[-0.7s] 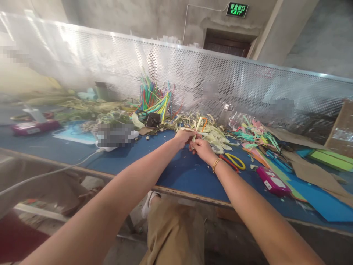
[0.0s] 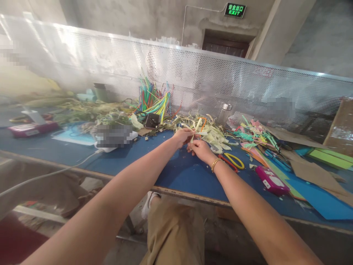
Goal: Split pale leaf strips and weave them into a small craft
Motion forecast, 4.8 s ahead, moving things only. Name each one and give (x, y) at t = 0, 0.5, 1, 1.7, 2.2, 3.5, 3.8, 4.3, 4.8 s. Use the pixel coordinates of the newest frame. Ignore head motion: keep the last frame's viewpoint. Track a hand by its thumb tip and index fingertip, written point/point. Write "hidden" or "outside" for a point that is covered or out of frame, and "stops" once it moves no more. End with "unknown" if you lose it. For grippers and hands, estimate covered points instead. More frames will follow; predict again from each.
left hand: (197, 132)/(196, 132) (200, 132)/(195, 135) (201, 131)/(196, 136) (198, 129)/(194, 136) (197, 136)/(200, 136) (197, 132)/(193, 135) (196, 131)/(192, 135) (197, 132)/(192, 136) (198, 137)/(197, 139)
right hand: (188, 143)/(189, 150) (201, 131)/(199, 135) (197, 139)/(196, 138) (195, 136)/(193, 136) (207, 134)/(206, 130) (196, 138)/(196, 146) (194, 139)/(195, 147) (195, 136)/(194, 145) (201, 134)/(203, 138)

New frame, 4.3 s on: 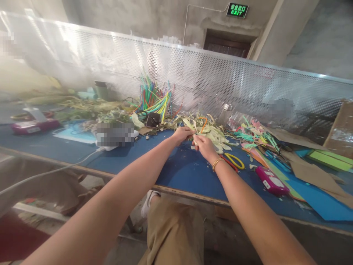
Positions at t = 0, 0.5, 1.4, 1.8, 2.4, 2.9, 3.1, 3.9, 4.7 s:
left hand: (198, 132)/(193, 136) (198, 137)/(197, 139) (201, 130)/(203, 132) (200, 133)/(200, 134) (201, 136)/(199, 136) (200, 134)/(196, 136) (199, 133)/(196, 134) (197, 127)/(196, 133) (192, 127)/(190, 125)
right hand: (196, 136)/(195, 145) (202, 134)/(204, 138) (203, 133)/(205, 134) (206, 131)/(206, 134) (202, 138)/(200, 141) (198, 138)/(197, 144) (197, 138)/(196, 144) (203, 132)/(199, 140) (200, 138)/(199, 144)

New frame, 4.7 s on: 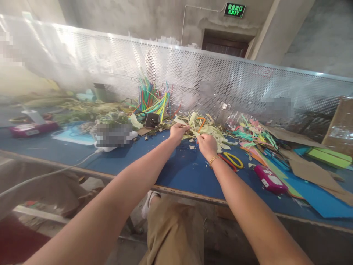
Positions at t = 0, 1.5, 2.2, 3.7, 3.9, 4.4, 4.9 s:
pale leaf-strip craft: (192, 129) (198, 134) (198, 130) (198, 132) (198, 132) (197, 130) (197, 127)
left hand: (190, 127)/(189, 125) (202, 135)/(201, 136) (194, 127)/(199, 130) (198, 134)/(199, 132) (198, 134)/(198, 133) (196, 129)/(197, 131) (192, 123)/(197, 124)
right hand: (199, 137)/(197, 144) (204, 130)/(205, 136) (211, 128)/(206, 131) (200, 135)/(198, 135) (199, 135)/(198, 135) (200, 135)/(198, 137) (206, 130)/(203, 135)

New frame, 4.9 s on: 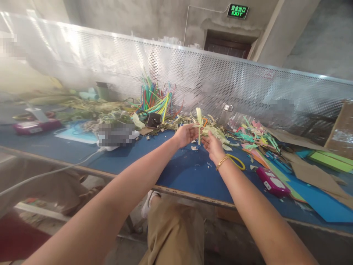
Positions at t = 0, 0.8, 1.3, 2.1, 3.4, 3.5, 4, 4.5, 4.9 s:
pale leaf-strip craft: (200, 127) (203, 129) (202, 132) stops
left hand: (194, 124)/(200, 125) (203, 136)/(205, 127) (200, 138)/(202, 133) (198, 138)/(198, 137) (203, 135)/(202, 136) (203, 135)/(202, 136) (204, 135)/(203, 135) (202, 133)/(202, 134) (201, 133)/(199, 134)
right hand: (209, 131)/(205, 136) (205, 133)/(203, 136) (203, 136)/(201, 139) (203, 136)/(200, 140) (202, 134)/(203, 136) (203, 134)/(204, 136) (202, 134)/(202, 135) stops

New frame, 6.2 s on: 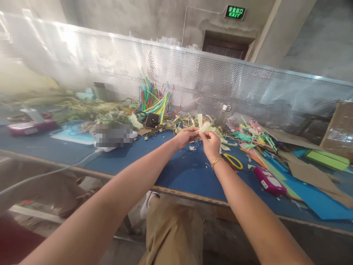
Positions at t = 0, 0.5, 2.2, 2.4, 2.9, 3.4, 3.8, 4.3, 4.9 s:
pale leaf-strip craft: (201, 130) (201, 130) (197, 134) (197, 134) (198, 136) (201, 132) (203, 131) (201, 131) (201, 131)
left hand: (201, 134)/(200, 132) (202, 135)/(200, 134) (197, 137)/(195, 136) (197, 137)/(195, 138) (198, 143)/(194, 143) (197, 130)/(198, 130) (199, 137)/(201, 131) (203, 135)/(204, 129) (201, 130)/(198, 131)
right hand: (200, 133)/(201, 136) (199, 134)/(200, 139) (196, 136)/(198, 138) (196, 135)/(198, 139) (195, 140)/(196, 139) (201, 134)/(203, 138) stops

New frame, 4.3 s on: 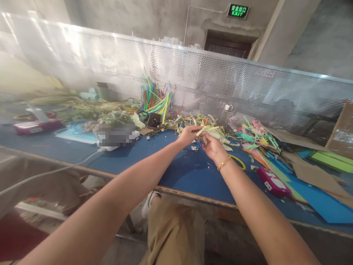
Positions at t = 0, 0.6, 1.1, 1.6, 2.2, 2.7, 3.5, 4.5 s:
left hand: (206, 134)/(206, 129) (203, 129)/(200, 131) (202, 130)/(199, 132) (200, 135)/(201, 134) (205, 135)/(202, 135) (202, 137)/(200, 137) stops

